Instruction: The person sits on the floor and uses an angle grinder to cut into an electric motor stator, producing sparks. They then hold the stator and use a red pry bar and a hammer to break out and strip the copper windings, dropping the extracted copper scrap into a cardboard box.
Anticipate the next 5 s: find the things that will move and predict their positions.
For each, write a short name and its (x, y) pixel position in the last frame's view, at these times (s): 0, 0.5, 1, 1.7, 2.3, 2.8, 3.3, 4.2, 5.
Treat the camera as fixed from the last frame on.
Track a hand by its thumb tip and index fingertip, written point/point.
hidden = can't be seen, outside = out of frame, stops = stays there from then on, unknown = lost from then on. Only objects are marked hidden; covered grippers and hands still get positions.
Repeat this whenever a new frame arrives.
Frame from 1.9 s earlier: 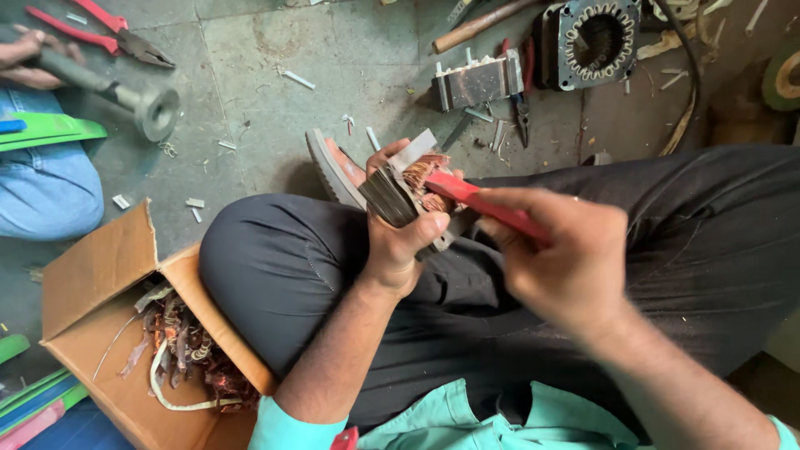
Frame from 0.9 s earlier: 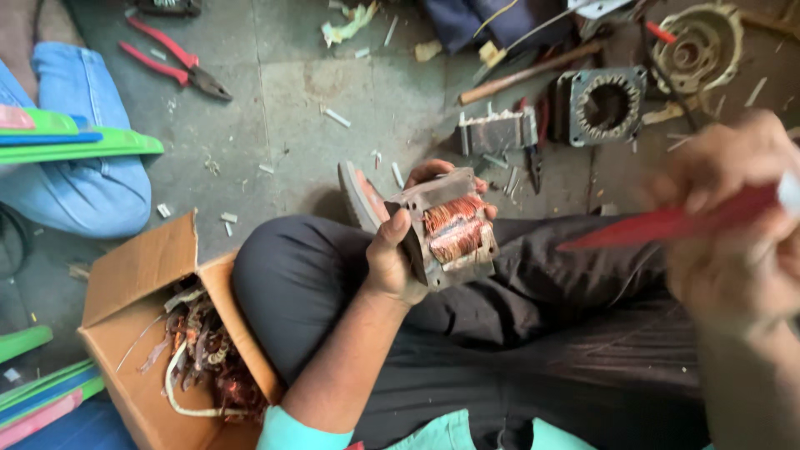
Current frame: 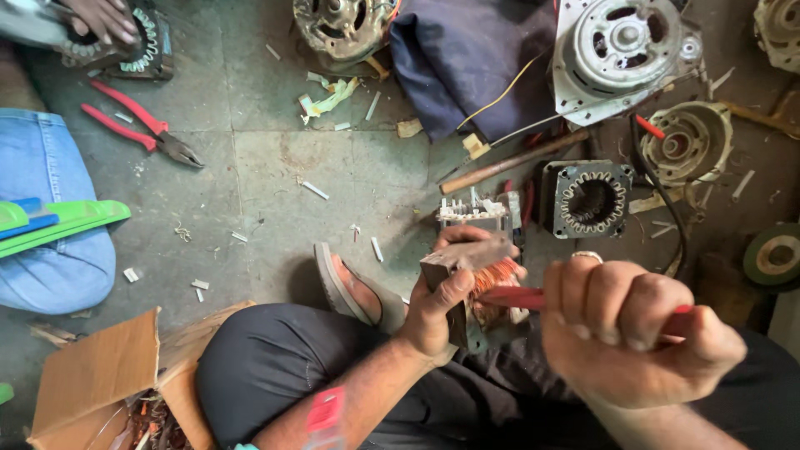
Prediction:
stator with exposed copper windings: (476, 290) (473, 304) (475, 304) (465, 291) (475, 310) (475, 309) (471, 305) (475, 321) (477, 306)
red pry bar: (550, 301) (560, 288) (559, 285) (547, 302) (561, 304) (565, 300) (557, 303) (544, 311) (561, 344)
left hand: (463, 275)/(481, 233) (479, 285)/(484, 251) (497, 303)/(497, 262) (454, 276)/(473, 239) (486, 319)/(495, 265) (489, 325)/(500, 263) (487, 313)/(487, 257) (501, 360)/(503, 291) (479, 326)/(488, 261)
right hand: (707, 323)/(636, 347) (664, 248)/(611, 300) (651, 232)/(611, 291) (683, 284)/(623, 321) (671, 251)/(627, 312) (669, 244)/(630, 308) (663, 257)/(618, 309) (605, 234)/(591, 299) (711, 368)/(663, 392)

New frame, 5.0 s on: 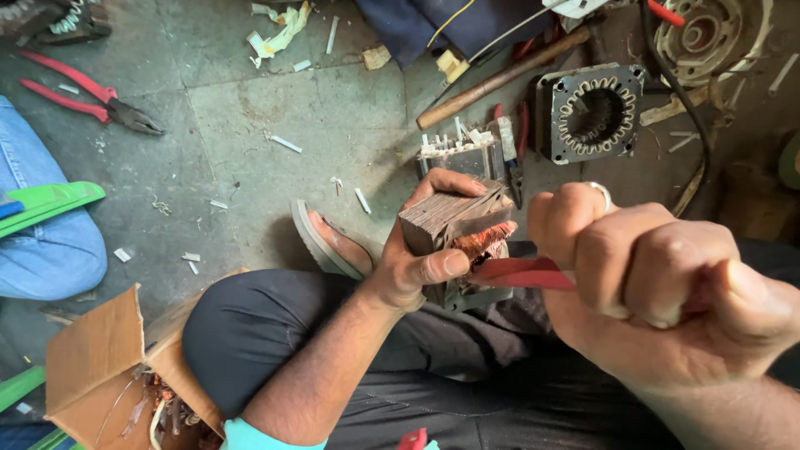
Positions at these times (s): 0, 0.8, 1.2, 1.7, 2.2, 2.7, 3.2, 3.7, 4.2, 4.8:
stator with exposed copper windings: (460, 243) (455, 249) (461, 268) (454, 252) (447, 243) (460, 246) (477, 245) (462, 214) (465, 221) (477, 231)
red pry bar: (550, 274) (541, 261) (534, 243) (541, 228) (559, 246) (552, 221) (545, 208) (578, 173) (560, 169) (538, 189)
left hand: (460, 263)/(472, 191) (451, 247)/(465, 190) (469, 271)/(482, 222) (456, 251)/(475, 198) (426, 252)/(448, 187) (486, 277)/(487, 214) (501, 272)/(499, 224) (470, 199)/(465, 162) (478, 210)/(470, 179) (504, 248)/(496, 211)
right hand: (733, 282)/(673, 316) (720, 245)/(649, 290) (640, 139)/(607, 226) (689, 127)/(640, 215) (763, 230)/(680, 265) (661, 130)/(632, 203) (601, 104)/(598, 185) (641, 136)/(643, 166) (625, 114)/(626, 159) (580, 87)/(580, 163)

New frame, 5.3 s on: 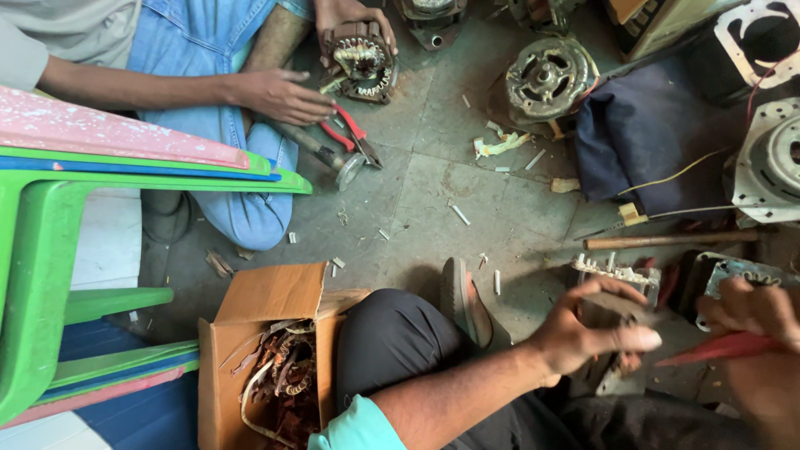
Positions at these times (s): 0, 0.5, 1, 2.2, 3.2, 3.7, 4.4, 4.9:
stator with exposed copper windings: (615, 335) (584, 304) (531, 255) (501, 204) (412, 123) (411, 136) stops
red pry bar: (725, 346) (699, 341) hidden (556, 315) (548, 292) (542, 300) stops
stator with cream-wrapped windings and lead wires: (358, 53) (358, 53) (358, 53) (358, 53) (358, 53) (381, 61) (495, 171) (534, 233)
empty grey stator core with white slot liners: (615, 278) (615, 278) (615, 278) (615, 278) (615, 278) (621, 278) (600, 303) (551, 269)
left hand: (643, 341)/(633, 313) (600, 279)/(578, 260) (533, 227)/(508, 214) (450, 163)/(424, 113) (411, 156)/(365, 114) (363, 93)/(354, 58) (466, 190)/(440, 172) (534, 226)/(518, 217)
right hand: (793, 309)/(793, 349) (744, 280)/(750, 324) (589, 350)/(596, 347) (569, 337)/(547, 318) (560, 364)/(548, 317) (616, 334)/(623, 272) (618, 335)/(602, 314) (599, 280)/(618, 256)

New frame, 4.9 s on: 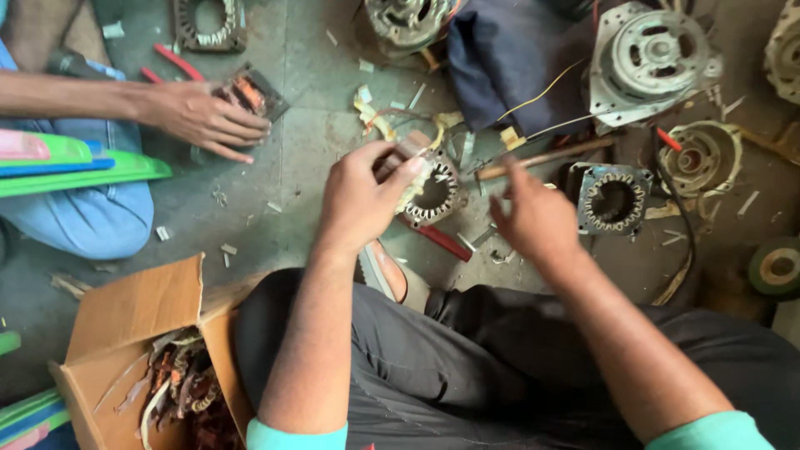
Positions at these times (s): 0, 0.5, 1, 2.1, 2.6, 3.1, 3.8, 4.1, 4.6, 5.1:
stator with cream-wrapped windings and lead wires: (408, 169) (441, 190) (443, 184) (432, 186) (449, 184) (460, 184) (367, 139) (334, 131) (346, 122) (304, 118)
wooden-handled hammer: (550, 155) (590, 161) (672, 170) (519, 252) (539, 237) (535, 242) (526, 185) (421, 188) (457, 183) (438, 227)
silver motor with mounting plate: (652, 60) (652, 60) (655, 35) (684, 18) stops
left hand: (417, 163)/(402, 158) (447, 159)/(436, 167) (425, 199)/(430, 134) (421, 126)/(427, 142) (450, 139)/(458, 147) (456, 143)/(460, 154) (335, 93)/(369, 98) (310, 96)/(343, 87) (330, 86)/(365, 81) (302, 88)/(342, 89)
right hand: (491, 207)/(504, 180) (541, 190)/(548, 188) (725, 181)/(696, 168) (558, 302)/(573, 293) (568, 290)/(577, 266) (566, 295)/(576, 273) (490, 265)/(530, 225) (407, 220)/(441, 188) (463, 229)/(489, 201) (429, 238)/(450, 234)

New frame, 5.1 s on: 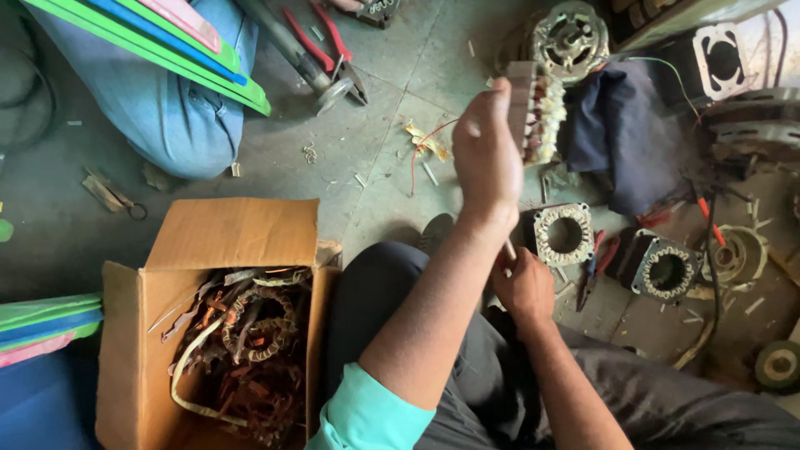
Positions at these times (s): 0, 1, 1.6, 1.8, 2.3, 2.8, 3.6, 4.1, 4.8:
stator with cream-wrapped windings and lead wires: (532, 112) (579, 232) (573, 224) (575, 215) (573, 224) stops
wooden-handled hammer: (509, 250) (677, 282) (678, 318) (637, 316) (623, 313) (785, 384) (743, 333) outside (629, 297)
left hand: (499, 87)/(520, 100) (594, 193)/(571, 214) (578, 189)/(561, 203) (575, 187)/(565, 191) (567, 196)/(556, 206) (563, 193)/(555, 202) (562, 202)/(555, 210) (562, 197)/(555, 203) (560, 193)/(552, 202)
right hand: (491, 258)/(508, 260) (668, 341)/(674, 318) (651, 372)/(667, 341) (623, 368)/(634, 340) (605, 360)/(619, 338) (730, 419)/(752, 383) (691, 397)/(712, 357) (702, 405)/(730, 374) (628, 362)/(641, 332)

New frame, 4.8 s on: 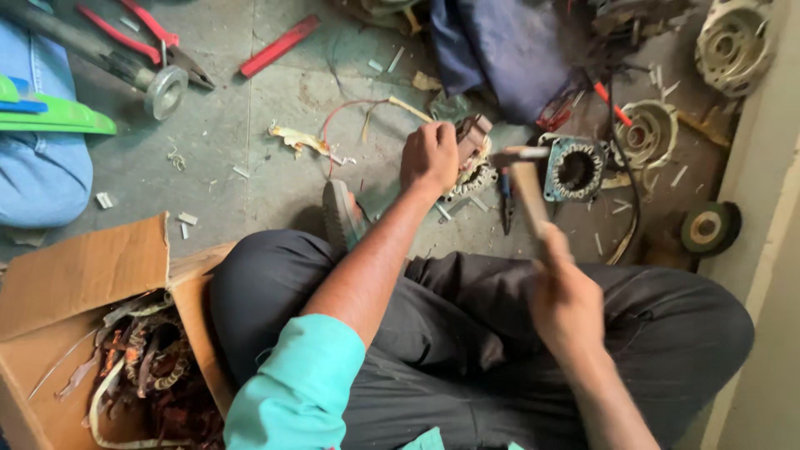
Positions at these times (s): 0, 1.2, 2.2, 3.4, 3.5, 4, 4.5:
stator with cream-wrapped windings and lead wires: (470, 145) (469, 138) (454, 141) (527, 242) (526, 240) (434, 107) (466, 139)
wooden-handled hammer: (534, 206) (692, 253) (580, 155) (568, 165) (565, 173) (562, 209) (577, 230)
left hand: (448, 119)/(449, 130) (459, 113)/(454, 120) (435, 189)/(476, 92) (523, 292)/(535, 177) (520, 289)/(540, 176) (375, 121)/(442, 53) (453, 223)/(486, 76)
right hand: (545, 270)/(551, 237) (634, 294)/(646, 261) (570, 206)/(556, 187) (555, 245)/(525, 213) (555, 243)/(526, 213) (557, 257)/(552, 255) (575, 279)/(558, 275)

